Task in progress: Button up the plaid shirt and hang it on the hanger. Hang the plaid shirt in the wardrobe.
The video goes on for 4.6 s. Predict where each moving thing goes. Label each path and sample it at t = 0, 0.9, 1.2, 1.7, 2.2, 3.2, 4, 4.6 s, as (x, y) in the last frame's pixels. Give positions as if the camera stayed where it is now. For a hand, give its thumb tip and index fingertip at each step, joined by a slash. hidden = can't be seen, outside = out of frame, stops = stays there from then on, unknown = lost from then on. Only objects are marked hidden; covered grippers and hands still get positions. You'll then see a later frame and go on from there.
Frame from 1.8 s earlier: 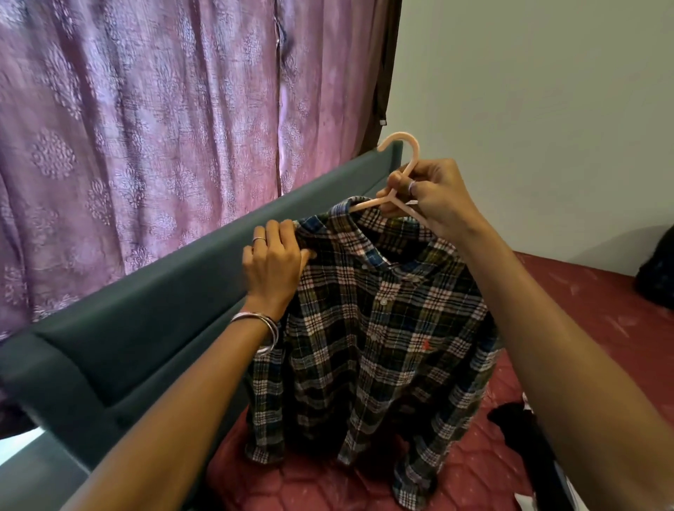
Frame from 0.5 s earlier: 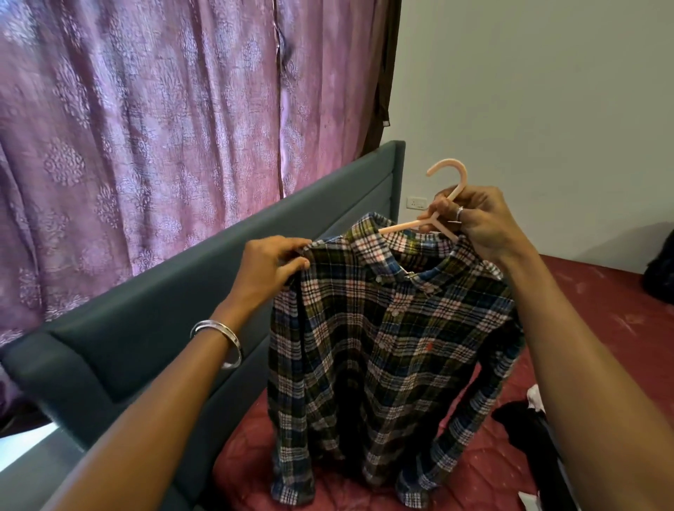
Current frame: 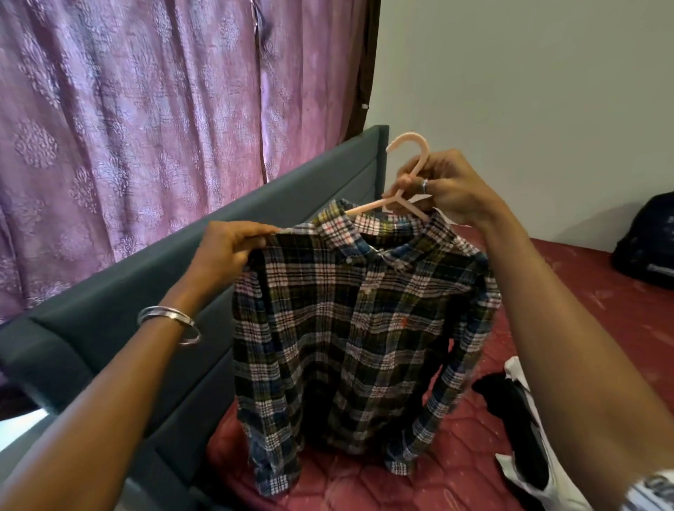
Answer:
dark plaid shirt: (358, 327) (298, 378) outside hidden hidden hidden hidden hidden
peach plastic hanger: (398, 197) (176, 211) outside hidden hidden hidden hidden hidden
left hand: (258, 243)/(281, 229) (145, 243)/(133, 245) unknown
right hand: (398, 181)/(394, 187) (160, 203)/(160, 188) (145, 326)/(35, 253) unknown

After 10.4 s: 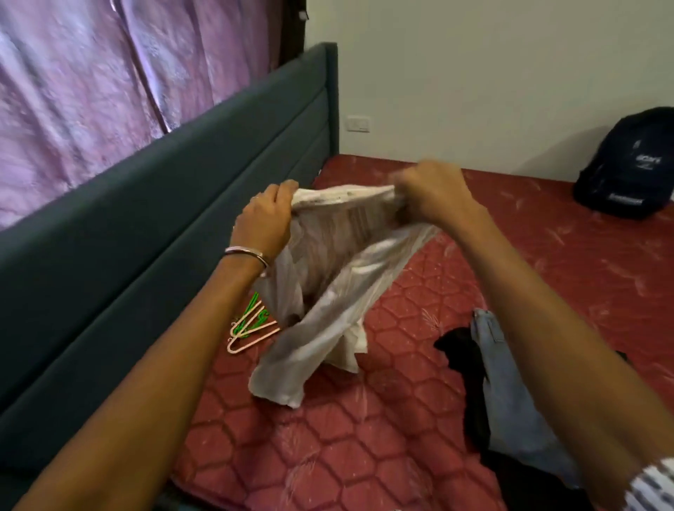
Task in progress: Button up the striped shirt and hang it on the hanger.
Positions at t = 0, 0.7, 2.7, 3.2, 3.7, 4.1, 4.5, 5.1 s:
pale striped shirt: (326, 274) (360, 335) (354, 322) (359, 312) (361, 333) (360, 330) (364, 327) (361, 332)
left hand: (282, 205)/(289, 181) (275, 315)/(278, 306) (282, 362)/(271, 369) (345, 382)/(349, 380) (343, 399)/(341, 402) (344, 382)/(348, 383) (342, 389)/(343, 390) (352, 398)/(353, 393)
right hand: (396, 213)/(396, 188) (464, 322)/(470, 324) (404, 375)/(423, 357) (385, 377)/(387, 376) (390, 420)/(395, 413) (366, 385)/(386, 376) (422, 386)/(424, 369) (370, 409)/(367, 399)

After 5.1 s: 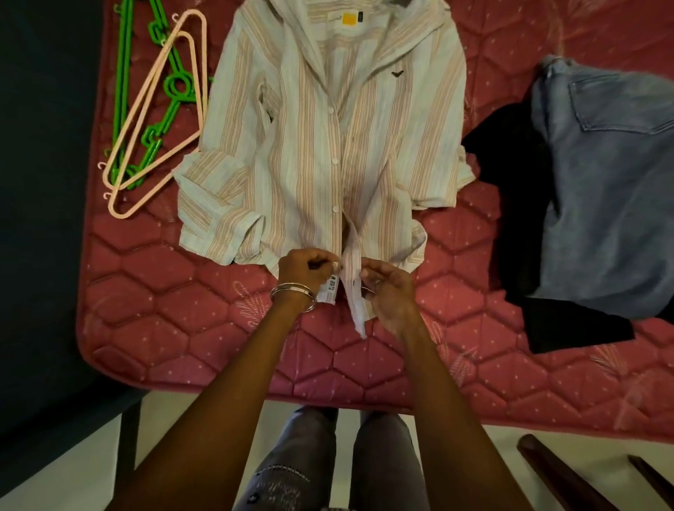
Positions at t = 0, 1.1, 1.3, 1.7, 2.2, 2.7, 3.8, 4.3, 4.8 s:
left hand: (333, 266)/(333, 258) (340, 281)/(337, 275) (342, 281)/(337, 273) (343, 270)/(334, 264) (338, 260)/(328, 253) (334, 268)/(327, 256) (322, 228)/(324, 223) (320, 228)/(319, 230) (336, 226)/(333, 225)
right hand: (362, 277)/(357, 265) (351, 282)/(352, 272) (363, 287)/(349, 273) (344, 281)/(343, 271) (343, 273)/(344, 269) (341, 278)/(345, 269) (359, 241)/(354, 240) (348, 233)/(352, 232) (349, 230)/(351, 220)

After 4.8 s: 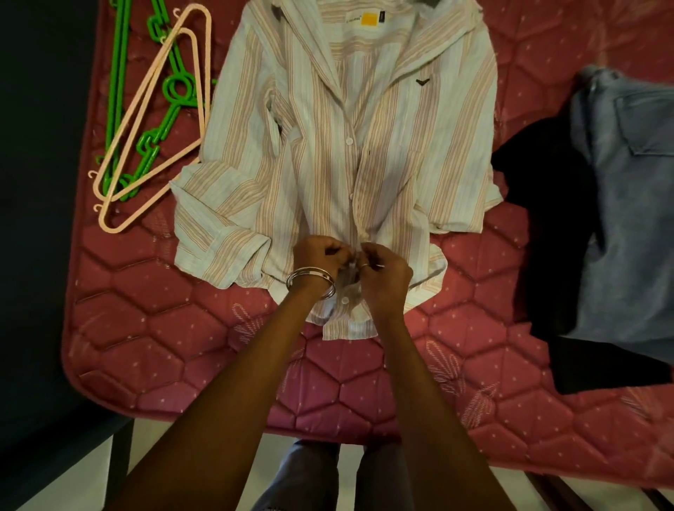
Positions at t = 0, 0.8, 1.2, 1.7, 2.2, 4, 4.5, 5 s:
pale striped shirt: (350, 172) (349, 174) (349, 173) (350, 172) (350, 176) (344, 281) (343, 275) (344, 273)
left hand: (348, 251)/(345, 249) (348, 246)/(350, 245) (353, 231)/(350, 241) (338, 245)/(348, 250) (344, 242)/(345, 257) (306, 373)/(302, 370) (329, 334)/(331, 326) (337, 329)/(336, 322)
right hand: (363, 255)/(365, 243) (364, 255)/(370, 236) (360, 246)/(361, 236) (357, 250)/(348, 247) (362, 252)/(356, 250) (381, 369)/(384, 366) (367, 340)/(371, 334) (381, 329)/(382, 326)

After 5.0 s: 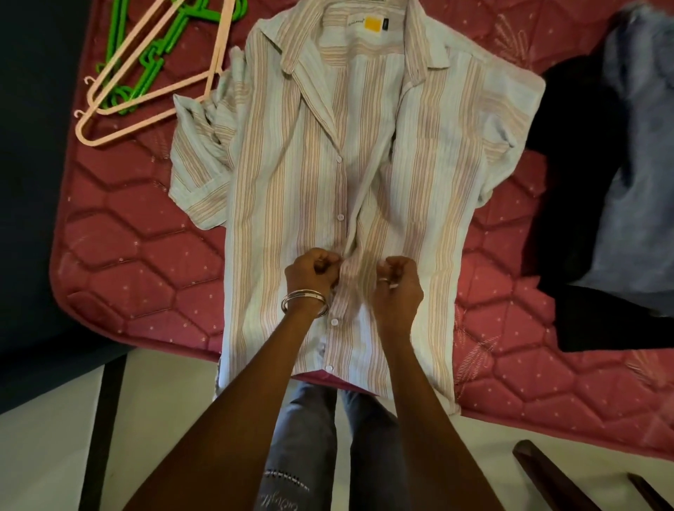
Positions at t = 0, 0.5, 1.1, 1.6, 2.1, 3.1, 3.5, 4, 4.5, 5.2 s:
left hand: (336, 265)/(335, 259) (340, 272)/(345, 265) (329, 266)/(338, 260) (340, 267)/(333, 259) (340, 266)/(335, 259) (347, 273)/(342, 263) (350, 266)/(345, 259) (350, 266)/(345, 260) (353, 254)/(347, 258) (351, 264)/(348, 262)
right hand: (381, 266)/(383, 262) (344, 280)/(348, 273) (354, 284)/(353, 274) (353, 274)/(354, 265) (352, 272)/(352, 264) (357, 280)/(356, 273) (359, 276)/(358, 268) (365, 275)/(366, 263) (357, 271)/(349, 274) (355, 271)/(358, 263)

